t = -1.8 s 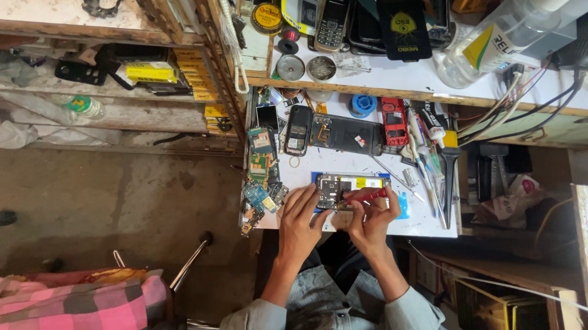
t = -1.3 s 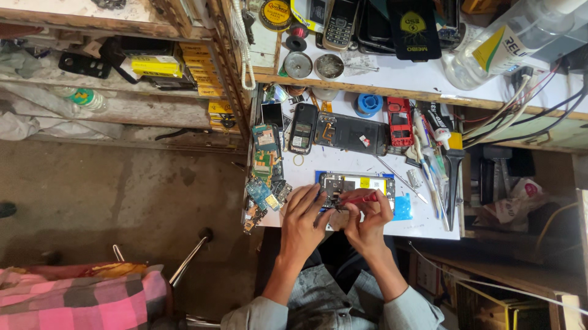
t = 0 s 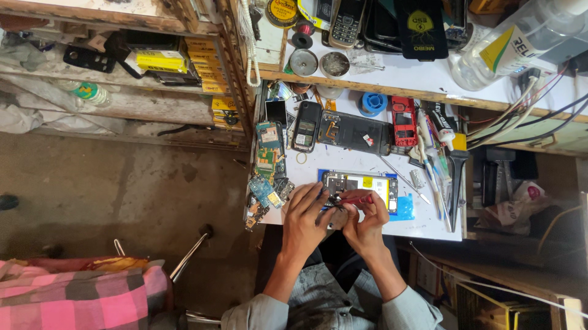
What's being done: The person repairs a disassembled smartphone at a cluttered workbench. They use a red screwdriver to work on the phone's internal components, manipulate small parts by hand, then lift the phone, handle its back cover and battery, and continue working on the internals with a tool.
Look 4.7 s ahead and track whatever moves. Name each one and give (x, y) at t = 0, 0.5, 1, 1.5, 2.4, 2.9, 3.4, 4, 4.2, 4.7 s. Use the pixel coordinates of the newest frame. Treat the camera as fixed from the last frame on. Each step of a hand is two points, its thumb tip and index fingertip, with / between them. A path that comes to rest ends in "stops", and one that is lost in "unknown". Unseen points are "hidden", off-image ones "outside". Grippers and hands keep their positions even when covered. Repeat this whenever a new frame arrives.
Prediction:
red screwdriver: (358, 199) (353, 200) (348, 203) (344, 202) (348, 199) (350, 198) (347, 199) (340, 204) (339, 205) (404, 200)
right hand: (345, 193)/(371, 181) (341, 195)/(364, 182) (337, 199)/(352, 186) (338, 203)/(345, 188) (341, 194)/(347, 177) (342, 196)/(348, 191) (343, 202)/(344, 192) (336, 203)/(341, 187) (334, 205)/(338, 188) (386, 188)/(427, 186)

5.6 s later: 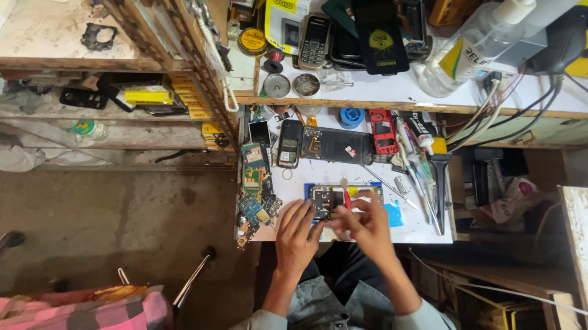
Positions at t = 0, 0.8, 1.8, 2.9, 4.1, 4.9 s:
red screwdriver: (347, 201) (282, 205) stops
small SIM tray with red and white card: (350, 151) (350, 151) (350, 151) (350, 151) (351, 143) (377, 93)
left hand: (321, 222)/(313, 209) (301, 234)/(296, 232) (329, 210)/(317, 193) (328, 204)/(321, 194) stops
right hand: (340, 206)/(350, 194) (289, 204)/(287, 191) (348, 229)/(344, 204) (344, 149)/(352, 143) (350, 147)/(350, 141) (376, 94)/(382, 89)

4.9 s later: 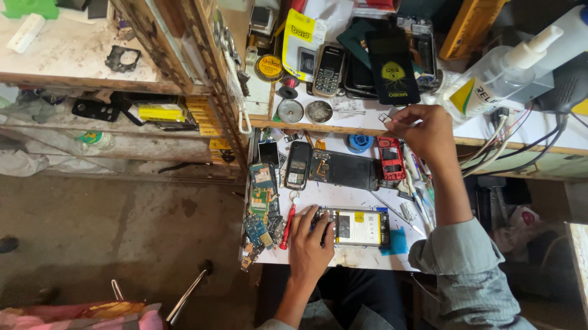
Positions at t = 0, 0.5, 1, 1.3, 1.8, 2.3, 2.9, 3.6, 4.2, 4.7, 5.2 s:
dark smartphone back cover: (345, 170) (345, 170) (345, 170) (342, 170) (341, 170) (340, 172) (341, 172) (344, 190) (345, 202) (349, 212) (358, 207)
left hand: (330, 225)/(325, 215) (327, 225)/(322, 215) (325, 224)/(320, 213) (326, 223)/(321, 214) (327, 224)/(321, 214) (327, 224)/(322, 213) (326, 224)/(321, 213) (321, 220)/(318, 211) (338, 214)/(335, 211) (337, 209)/(336, 206) (310, 197)/(311, 202)
right hand: (384, 119)/(390, 115) (379, 122)/(386, 110) (392, 137)/(399, 142) (344, 188)/(347, 156) (343, 194)/(348, 153) (341, 196)/(347, 154) (337, 194)/(348, 156) (345, 219)/(362, 179) (340, 232)/(364, 191) (355, 219)/(358, 195) (361, 211)/(363, 192)

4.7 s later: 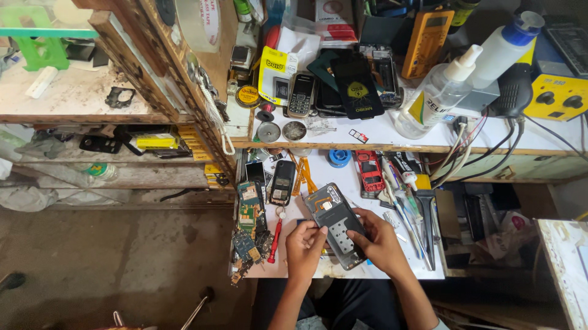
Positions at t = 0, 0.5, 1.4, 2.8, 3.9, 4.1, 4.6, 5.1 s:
dark smartphone back cover: (338, 225) (346, 220) (333, 225) (338, 214) (345, 233) (345, 235) (346, 237) (357, 224)
left hand: (327, 224)/(326, 221) (300, 214)/(303, 218) (328, 230)/(330, 232) (301, 222)/(305, 218) (319, 220)/(322, 218) (321, 221)/(321, 219) (321, 221)/(322, 218) (316, 223)/(320, 218)
right hand: (346, 233)/(348, 210) (350, 225)/(352, 206) (339, 231)/(346, 230) (340, 218)/(338, 210) (359, 236)/(349, 223) (368, 227)/(343, 225) (369, 227)/(335, 232) (381, 215)/(347, 221)

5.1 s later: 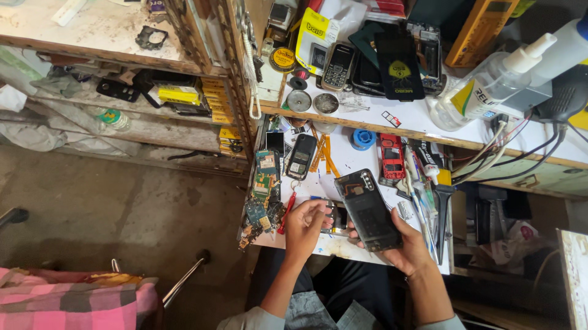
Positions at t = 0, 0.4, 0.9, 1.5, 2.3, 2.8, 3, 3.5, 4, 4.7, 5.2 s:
opened smartphone with exposed battery: (342, 218) (342, 218) (349, 221) (353, 224) (356, 228) (366, 234) stops
blue work mat: (342, 218) (342, 218) (347, 221) (350, 224) (355, 227) stops
dark smartphone back cover: (367, 210) (374, 208) (379, 202) (393, 208) (408, 233) (398, 230) (390, 226) (355, 219) (336, 225) (327, 229) (334, 231)
left hand: (326, 202)/(330, 198) (324, 206)/(327, 202) (346, 250)/(339, 202) (338, 245)/(349, 201) (353, 219)/(364, 223) (361, 217)/(364, 213) (377, 221)/(379, 222) (353, 221)/(355, 215) (334, 216)/(335, 200) (326, 220)/(329, 203) (331, 223)/(328, 205)
right hand: (393, 204)/(356, 206) (396, 205)/(365, 204) (397, 203)/(375, 202) (413, 205)/(383, 205) (432, 240)/(397, 229) (416, 237)/(389, 225) (388, 235)/(392, 217) (343, 244)/(366, 218) (363, 221)/(361, 206) (357, 206)/(352, 203) (355, 204)/(351, 200)

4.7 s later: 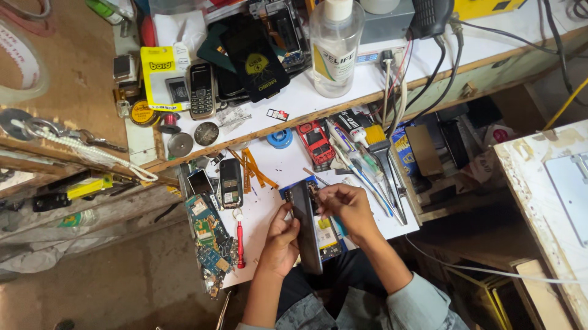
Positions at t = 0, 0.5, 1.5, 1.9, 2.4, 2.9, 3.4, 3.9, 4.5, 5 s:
left hand: (300, 219)/(298, 200) (304, 220)/(298, 203) (294, 220)/(292, 208) (293, 220)/(291, 208) (292, 219)/(288, 206) (291, 220)/(287, 207) (291, 221)/(291, 210) (290, 221)/(290, 213) stops
right hand: (321, 192)/(316, 192) (320, 191)/(314, 189) (322, 198)/(320, 197) (323, 199)/(323, 199) (325, 198)/(321, 194) (315, 200)/(311, 190) (316, 201)/(313, 196) (318, 202)/(317, 194) (316, 202)/(315, 195) (316, 208)/(313, 205)

